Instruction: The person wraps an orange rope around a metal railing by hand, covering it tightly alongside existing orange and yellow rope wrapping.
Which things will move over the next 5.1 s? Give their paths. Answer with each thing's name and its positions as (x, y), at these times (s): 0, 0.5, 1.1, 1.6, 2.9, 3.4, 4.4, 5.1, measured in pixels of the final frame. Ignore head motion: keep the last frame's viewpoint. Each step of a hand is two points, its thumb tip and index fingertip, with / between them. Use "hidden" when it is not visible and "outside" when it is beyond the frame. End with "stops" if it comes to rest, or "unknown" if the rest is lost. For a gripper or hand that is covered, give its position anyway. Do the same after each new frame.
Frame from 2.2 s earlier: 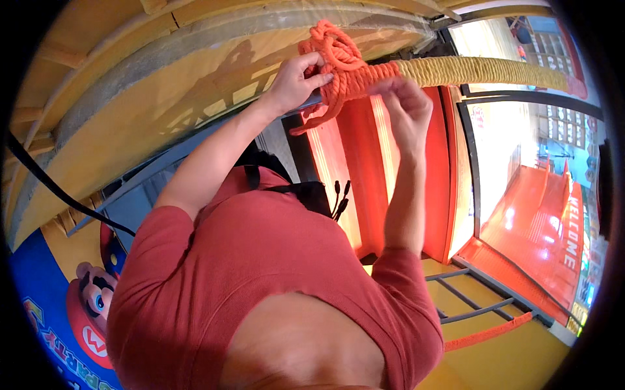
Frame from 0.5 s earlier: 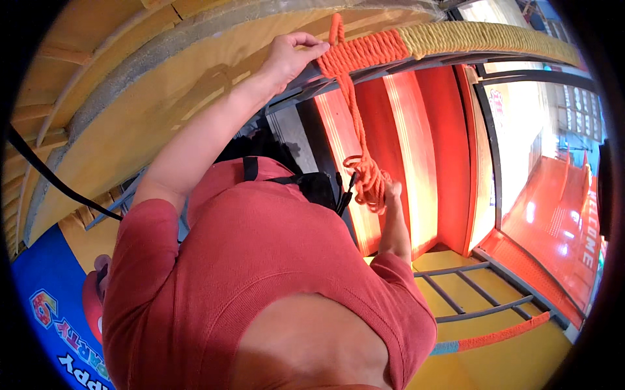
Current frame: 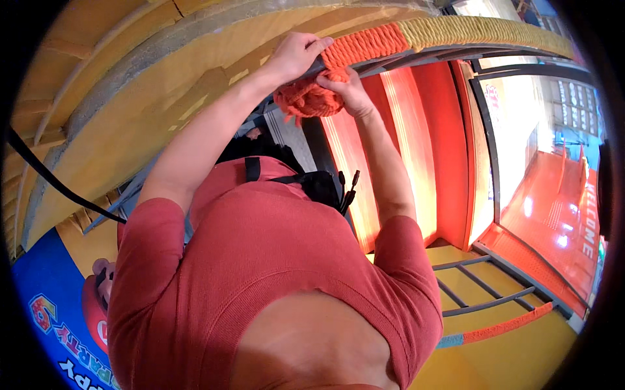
orange rope bundle: (309, 97) (328, 123) (334, 125) (318, 121) (319, 66) (313, 64) (344, 109) (356, 104)
left hand: (330, 42)/(323, 47) (348, 72)/(329, 39) (340, 69)/(339, 43) (325, 68)/(316, 54) (299, 27)/(294, 13) (309, 29)/(332, 32) (311, 51)/(321, 53) (328, 25)/(335, 35)
right hand: (320, 80)/(325, 63) (329, 109)/(330, 102) (333, 114)/(336, 115) (326, 119)/(330, 115) (313, 7)/(328, 14) (389, 72)/(375, 71) (367, 94)/(362, 80) (370, 109)/(373, 96)

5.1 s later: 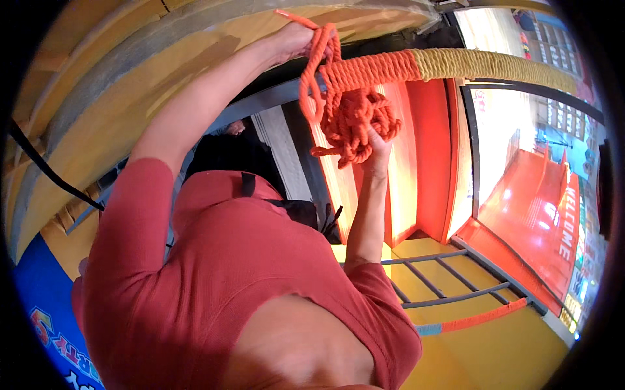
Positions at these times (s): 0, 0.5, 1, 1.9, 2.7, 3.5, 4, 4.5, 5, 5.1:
orange rope bundle: (353, 119) (350, 140) (363, 155) (366, 164) (374, 113) (320, 7) (347, 13) (336, 22) (321, 29) (315, 38)
left hand: (333, 32)/(338, 43) (342, 42)/(329, 46) (345, 94)/(332, 58) (333, 114)/(342, 102) (339, 101)/(336, 90) outside (357, 35)/(353, 33) (338, 15)/(347, 26) (318, 18)/(332, 28) (315, 22)/(329, 32)
right hand: (368, 126)/(371, 110) (388, 145)/(380, 121) (394, 165)/(380, 135) (390, 175)/(381, 145) (537, 101)/(528, 52) (319, 94)/(336, 73) (331, 44)/(355, 10) (327, 34)/(329, 4) (319, 37)/(319, 22) (318, 38)/(319, 25)

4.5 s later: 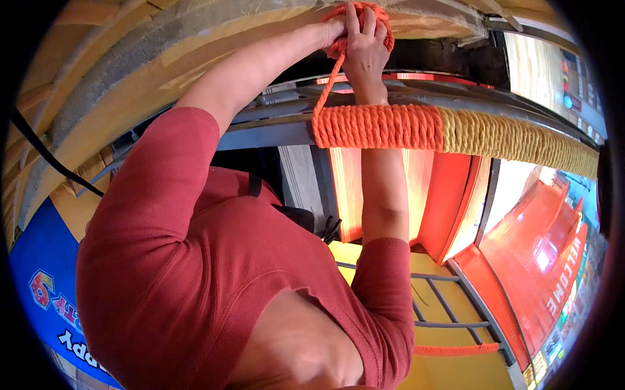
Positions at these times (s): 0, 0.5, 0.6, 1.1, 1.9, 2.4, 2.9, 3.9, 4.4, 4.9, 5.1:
orange rope bundle: (359, 26) (341, 32) (333, 42) (319, 55) (316, 124) (328, 206) (313, 224) (238, 103) (254, 83) (308, 68) (312, 65)
left hand: (363, 16)/(373, 30) (339, 17)/(356, 29) (335, 21)/(351, 34) (344, 139)/(332, 89) (338, 119)/(318, 82) (339, 114)/(335, 81) (355, 150)/(362, 84) (221, 82)/(240, 55) (269, 61)/(290, 32) (292, 64)/(318, 58) (307, 63)/(311, 51)
right hand: (346, 40)/(351, 5) (336, 43)/(338, 24) (335, 43)/(338, 28) (329, 56)/(342, 47) (329, 138)/(336, 134) (341, 203)/(345, 202) (334, 219)/(327, 210) (320, 128)/(352, 89) (320, 131)/(322, 106) (323, 125)/(316, 110) (331, 128)/(327, 119)

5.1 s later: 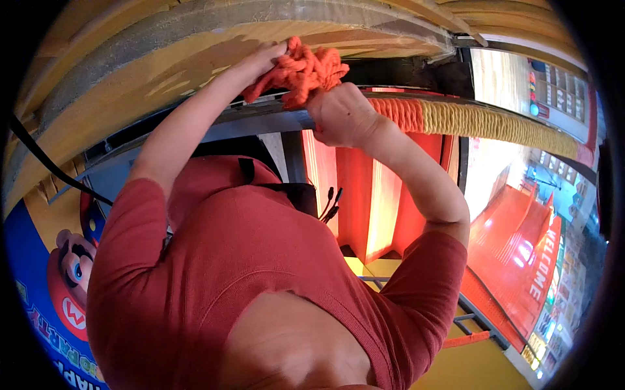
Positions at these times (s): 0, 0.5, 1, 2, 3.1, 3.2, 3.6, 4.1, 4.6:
orange rope bundle: (305, 71) (280, 84) stops
left hand: (303, 68)/(304, 59) (333, 153)/(347, 83) (340, 150)/(362, 78) (319, 133)/(320, 98) (324, 148)/(324, 105) (324, 148)/(325, 106) (319, 148)/(323, 108) (325, 145)/(324, 106) (329, 130)/(326, 73)
right hand: (325, 121)/(322, 113) (313, 132)/(306, 118) (327, 129)/(326, 117) (340, 122)/(321, 118) (326, 111)/(309, 100) (328, 115)/(311, 108) (325, 137)/(310, 135) (340, 123)/(320, 123) (315, 125)/(309, 111)

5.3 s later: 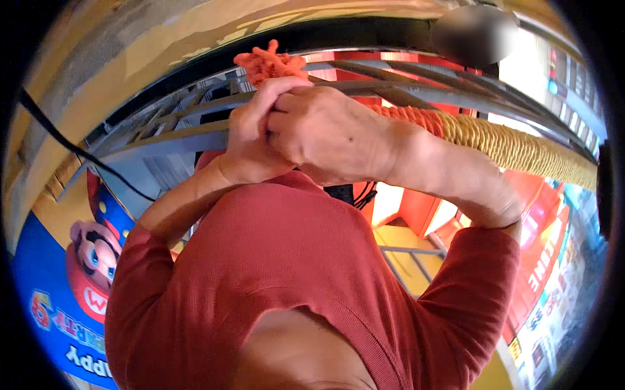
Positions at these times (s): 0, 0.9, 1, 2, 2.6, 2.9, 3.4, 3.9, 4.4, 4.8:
orange rope bundle: (271, 66) (271, 66) (260, 73) (351, 88) (298, 134) (314, 168) (297, 178) (293, 177) (288, 187) (320, 166)
left hand: (315, 141)/(309, 82) (328, 130)/(322, 88) (332, 133)/(325, 88) (349, 117)/(348, 77) (346, 124)/(340, 80) (327, 127)/(348, 79) (343, 101)/(347, 81) (374, 106)/(371, 78) (372, 117)/(373, 81) (373, 112)/(359, 75)
right hand: (303, 150)/(294, 139) (302, 51)/(306, 55) (302, 46)/(312, 54) (309, 78)/(320, 59) (316, 136)/(333, 121) (314, 162)/(344, 141) (305, 165)/(329, 143) (297, 166)/(322, 151) (299, 172)/(315, 154) (344, 144)/(361, 143)

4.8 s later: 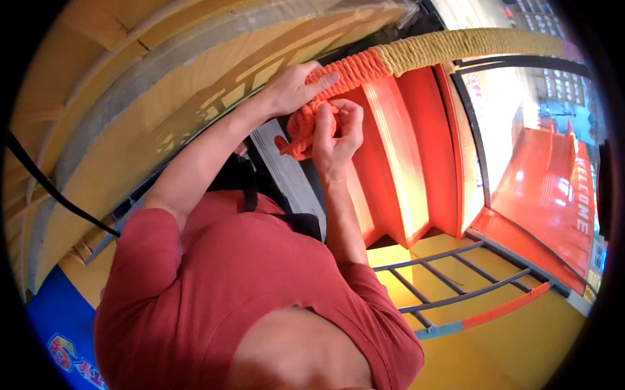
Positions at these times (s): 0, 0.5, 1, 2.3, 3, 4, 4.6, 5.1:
orange rope bundle: (307, 129) (312, 131) (315, 126) (310, 130) (313, 138) (309, 132) (293, 145) (294, 133)
left hand: (334, 80)/(322, 70) (332, 79)/(327, 88) (334, 75)/(338, 81) (337, 78)/(338, 83) (355, 82)/(344, 81) (359, 71)/(340, 79) (346, 89)/(332, 82) (332, 80)/(325, 84)
right hand: (318, 106)/(333, 104) (338, 95)/(348, 84) (338, 86)/(353, 73) (344, 92)/(344, 85) (362, 91)/(342, 86) (366, 87)/(338, 93) (343, 97)/(335, 90) (359, 96)/(341, 87)

